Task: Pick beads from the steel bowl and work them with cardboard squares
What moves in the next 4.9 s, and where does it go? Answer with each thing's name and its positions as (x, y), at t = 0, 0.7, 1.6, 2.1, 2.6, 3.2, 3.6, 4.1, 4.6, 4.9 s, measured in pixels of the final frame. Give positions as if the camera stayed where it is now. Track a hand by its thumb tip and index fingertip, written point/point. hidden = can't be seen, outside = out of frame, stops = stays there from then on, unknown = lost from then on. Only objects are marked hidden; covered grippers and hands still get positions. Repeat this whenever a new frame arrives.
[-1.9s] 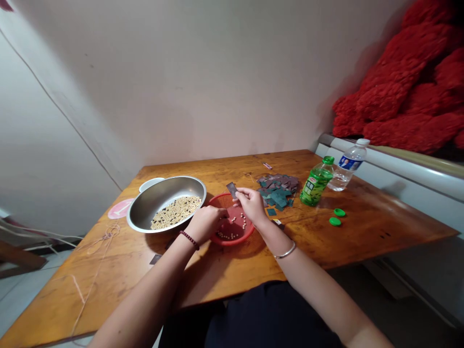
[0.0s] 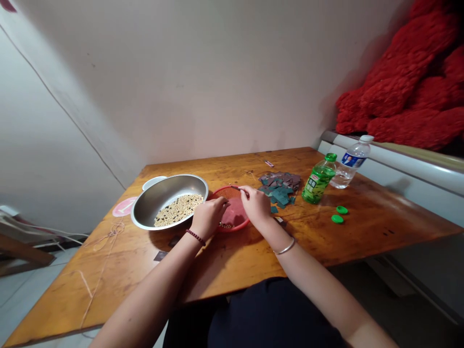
small dark cardboard square: (236, 189) (233, 193) (229, 200) (231, 200) (231, 197) (233, 191) (232, 193) (232, 194) (233, 190) (227, 196)
red plastic basket: (229, 209) (233, 219) stops
left hand: (229, 204)/(226, 203) (235, 223)/(231, 223) (227, 218)/(229, 218) (225, 205)/(228, 202) (223, 203)/(229, 200) (230, 217)/(230, 219) (229, 213)/(229, 216) (225, 209)/(229, 204) (219, 195)/(222, 191) (224, 197)/(225, 197)
right hand: (244, 191)/(239, 189) (241, 196)/(238, 197) (236, 202)/(232, 202) (237, 202)/(234, 201) (238, 198)/(236, 201) (240, 194)/(238, 197) (240, 195)/(237, 198) (239, 196)/(237, 199) (240, 194)/(237, 197) (231, 198)/(228, 197)

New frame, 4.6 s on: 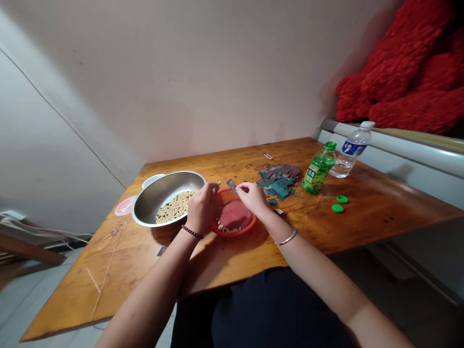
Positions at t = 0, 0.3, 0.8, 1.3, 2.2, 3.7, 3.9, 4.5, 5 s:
small dark cardboard square: (231, 185) (225, 191) (225, 194) stops
left hand: (217, 190)/(219, 186) (221, 192)/(223, 192) (221, 194)/(222, 193) (219, 193)/(220, 194) (221, 194)/(221, 195) (225, 197)/(225, 195) stops
right hand: (238, 188)/(235, 192) (229, 192)/(226, 192) stops

